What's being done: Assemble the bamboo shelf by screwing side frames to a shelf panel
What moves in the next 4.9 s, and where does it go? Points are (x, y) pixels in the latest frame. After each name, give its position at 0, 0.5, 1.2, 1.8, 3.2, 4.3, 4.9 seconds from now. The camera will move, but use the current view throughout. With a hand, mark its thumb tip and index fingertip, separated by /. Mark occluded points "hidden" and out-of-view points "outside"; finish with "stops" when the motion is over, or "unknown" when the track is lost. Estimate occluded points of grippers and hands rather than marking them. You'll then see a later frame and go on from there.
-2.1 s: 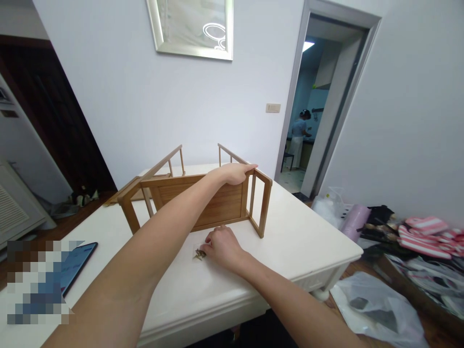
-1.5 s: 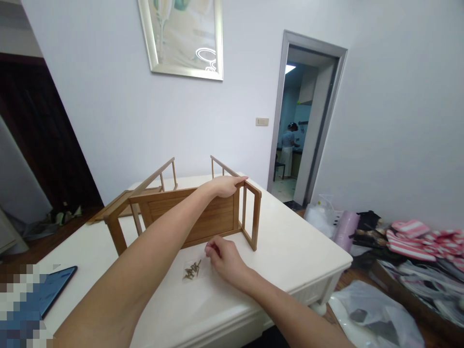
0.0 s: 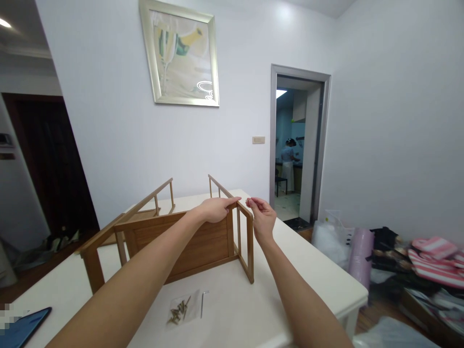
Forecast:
left hand: (227, 209)/(239, 197) (227, 209)/(239, 197) (227, 209)/(239, 197) (226, 209)/(232, 196) (228, 212)/(236, 203) stops
right hand: (250, 199)/(251, 199) (246, 203)/(246, 202) (243, 206)/(242, 204) (245, 204)/(244, 203) stops

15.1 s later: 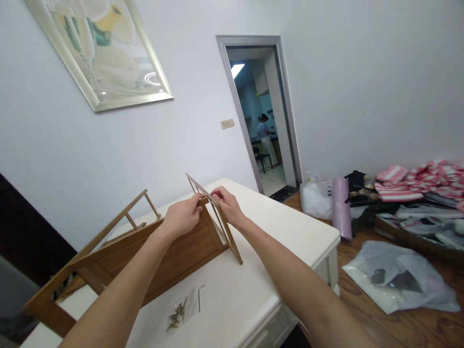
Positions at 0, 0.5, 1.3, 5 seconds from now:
bamboo side frame: (218, 214) (217, 214) (216, 212) (208, 211)
right hand: (213, 195)/(212, 197) (211, 193)/(213, 200) (211, 191)/(214, 197) (203, 190)/(212, 195)

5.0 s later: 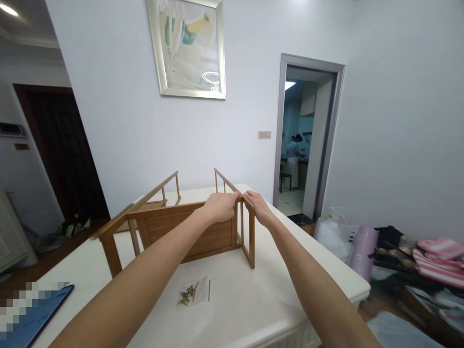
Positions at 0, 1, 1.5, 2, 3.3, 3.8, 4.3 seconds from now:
bamboo shelf panel: (194, 235) (194, 233) (193, 232) (192, 232) (190, 234) (195, 227) (198, 225)
left hand: (231, 205)/(237, 200) (233, 204)/(238, 200) (233, 203)/(238, 202) (233, 204)/(238, 201) (115, 226)/(127, 227) (152, 258)/(152, 250) (159, 251)/(158, 248)
right hand: (242, 192)/(248, 200) (244, 191)/(249, 201) (245, 194)/(248, 200) (244, 193)/(250, 199) (249, 217)/(248, 213) (235, 224)/(238, 221) (240, 222)/(240, 221)

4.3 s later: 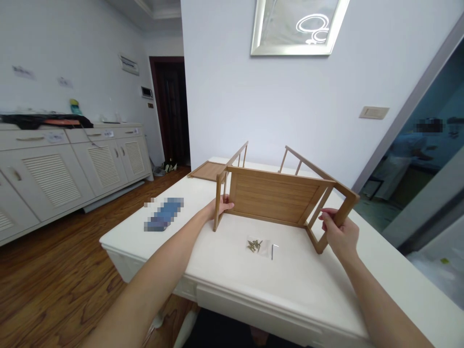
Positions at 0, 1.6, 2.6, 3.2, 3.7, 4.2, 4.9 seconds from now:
bamboo shelf panel: (273, 197) (282, 199) stops
bamboo side frame: (323, 193) (339, 192) stops
bamboo side frame: (225, 181) (234, 184) (234, 182) (234, 182) (234, 182) (240, 184) (239, 182)
brass screw: hidden hidden (257, 243) (258, 237) (258, 232) (259, 225) (247, 202)
right hand: (324, 212)/(322, 211) (326, 213)/(343, 206) (268, 246)/(258, 243) (263, 237)/(256, 236) (262, 231)/(258, 232) (263, 226)/(259, 227) (250, 203)/(249, 197)

